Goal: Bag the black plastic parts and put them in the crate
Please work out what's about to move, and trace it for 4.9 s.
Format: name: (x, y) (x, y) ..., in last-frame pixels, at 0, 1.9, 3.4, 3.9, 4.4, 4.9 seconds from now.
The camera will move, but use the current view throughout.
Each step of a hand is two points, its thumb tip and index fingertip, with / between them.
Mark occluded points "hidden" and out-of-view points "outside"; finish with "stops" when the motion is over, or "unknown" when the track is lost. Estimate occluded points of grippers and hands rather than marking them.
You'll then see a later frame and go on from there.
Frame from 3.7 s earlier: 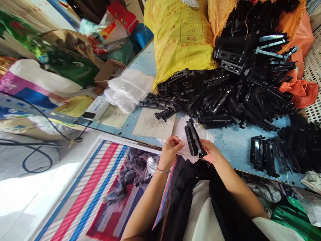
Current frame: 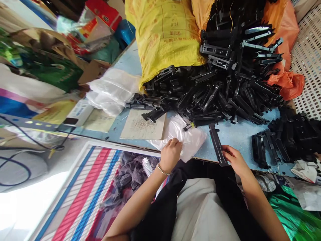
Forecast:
black plastic part pair: (218, 145) (156, 178) hidden hidden hidden hidden
black plastic part pair: (259, 150) (238, 145) (196, 156) (188, 140) (147, 178) (155, 170)
small clear plastic bag: (179, 138) (157, 177) hidden hidden hidden hidden
small clear plastic bag: hidden hidden (183, 150) (188, 140) (149, 174) (156, 168)
left hand: (180, 145)/(181, 146) (166, 170)/(162, 176) (176, 147)/(177, 147) (194, 169)/(203, 154) (145, 187)/(147, 183) (168, 172)/(162, 180)
right hand: (221, 151)/(218, 150) (242, 151)/(233, 147) (204, 161)/(201, 163) (196, 155)/(199, 156) (200, 156)/(197, 151) (205, 148)/(202, 146)

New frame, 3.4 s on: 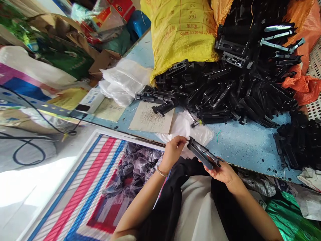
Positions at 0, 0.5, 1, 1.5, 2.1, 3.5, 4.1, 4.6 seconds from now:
black plastic part pair: (203, 153) (194, 137) (151, 170) (160, 163) hidden hidden hidden hidden
black plastic part pair: hidden hidden hidden hidden (211, 123) (232, 143) (246, 146) (258, 147)
black plastic part pair: hidden hidden hidden hidden hidden (220, 128) (222, 137) (241, 162)
small clear plastic bag: (190, 146) (197, 137) (154, 166) (161, 161) hidden hidden hidden hidden
left hand: (183, 142)/(185, 142) (201, 166)/(212, 151) (150, 178)/(152, 175) (172, 166)/(166, 173) (210, 142)/(213, 139) (242, 133)/(236, 136) (213, 134)/(226, 130) (251, 160)/(246, 152)
right hand: (211, 159)/(206, 160) (203, 152)/(205, 153) (207, 153)/(204, 148) (212, 146)/(209, 144) (221, 125)/(222, 118) (234, 160)/(236, 157) (241, 158)/(246, 161) (258, 150)/(248, 143)

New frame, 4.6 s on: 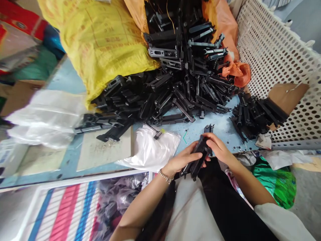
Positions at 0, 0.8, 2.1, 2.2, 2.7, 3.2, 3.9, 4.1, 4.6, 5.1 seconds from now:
black plastic part pair: (209, 132) (209, 132) (209, 132) (209, 132) (209, 132) (209, 132) (209, 132) (209, 132) (208, 141) (205, 140)
black plastic part pair: (198, 157) (189, 147) (182, 144) (182, 145) (194, 145) (195, 145) (198, 146) stops
black plastic part pair: hidden hidden (204, 104) (204, 104) (206, 103) (191, 146) (166, 144) (171, 144) (190, 145) (188, 147)
left hand: (202, 153)/(205, 144) (193, 145)/(190, 132) (185, 136)/(185, 132) (183, 137)/(182, 131) (191, 141)/(190, 131) (197, 139)/(198, 142) (171, 138)/(169, 137) (170, 139)/(169, 135) (186, 139)/(184, 132) (187, 142)/(184, 132)
right hand: (209, 140)/(203, 136) (199, 141)/(202, 138) (185, 163)/(194, 162) (188, 157)/(195, 163) (212, 108)/(213, 105) (202, 130)/(202, 127) (185, 135)/(186, 136) (184, 130)/(182, 130) (211, 140)/(214, 140) (219, 121)/(220, 117)

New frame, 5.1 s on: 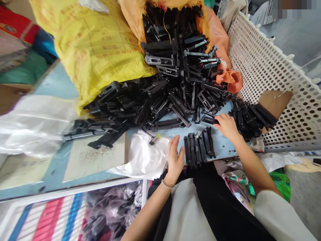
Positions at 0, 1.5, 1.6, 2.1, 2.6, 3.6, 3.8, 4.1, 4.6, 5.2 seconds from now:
black plastic part pair: (211, 119) (209, 139) stops
black plastic part pair: (206, 102) (204, 111) (207, 110) (190, 149) (181, 145) (182, 148) (174, 143) (156, 149) (148, 154) (160, 155)
small clear plastic bag: hidden hidden hidden hidden hidden (148, 155) (155, 156) (148, 160) stops
left hand: (183, 146)/(180, 136) (177, 143)/(174, 137) (178, 143)/(176, 136) (193, 142)/(197, 147) (178, 135)/(187, 140) (158, 162)/(160, 162) (153, 162)/(153, 164) (144, 161)/(142, 158) (143, 160)/(144, 162) (130, 166)/(142, 160)
right hand: (214, 124)/(215, 120) (204, 117)/(207, 110) (205, 115)/(208, 109) (199, 141)/(199, 133) (186, 167)/(191, 161) (195, 150)/(193, 146) (181, 149)/(179, 150) (166, 153)/(164, 155) (159, 158)/(156, 161) (168, 159)/(166, 166)

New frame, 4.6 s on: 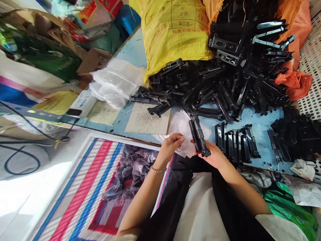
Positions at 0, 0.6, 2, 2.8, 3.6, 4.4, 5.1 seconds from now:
black plastic part pair: (220, 137) (220, 137) (217, 138) (195, 129) (200, 129) (195, 150) hidden
black plastic part pair: (199, 135) (210, 140) (156, 165) hidden hidden hidden hidden
small clear plastic bag: (187, 142) (188, 141) (158, 162) hidden hidden hidden hidden
left hand: (185, 139)/(183, 141) (173, 139)/(182, 138) (166, 159)/(163, 166) (185, 139)/(178, 138) (182, 142)/(182, 141) (181, 150)/(190, 136) unknown
right hand: (202, 142)/(195, 144) (211, 147)/(205, 152) (226, 131)/(219, 128) (197, 139)/(196, 141) (199, 139)/(199, 141) (197, 152)/(195, 156) (231, 139)/(223, 135)

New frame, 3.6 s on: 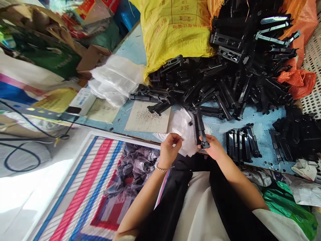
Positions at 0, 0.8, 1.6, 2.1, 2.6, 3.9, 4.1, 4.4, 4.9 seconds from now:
black plastic part pair: (233, 145) (233, 145) (230, 142) (214, 134) (192, 127) (193, 128) (193, 128) (196, 125) (192, 147)
black plastic part pair: (200, 128) (196, 149) hidden hidden hidden hidden hidden hidden hidden
left hand: (182, 140)/(182, 139) (181, 149)/(191, 134) unknown
right hand: (200, 138)/(200, 140) (197, 151)/(195, 155) (232, 138)/(223, 134) (217, 141)/(214, 137) (193, 137)/(191, 138) (195, 139)/(189, 138) (193, 139)/(189, 138) (197, 133)/(195, 135) (201, 153)/(198, 155)

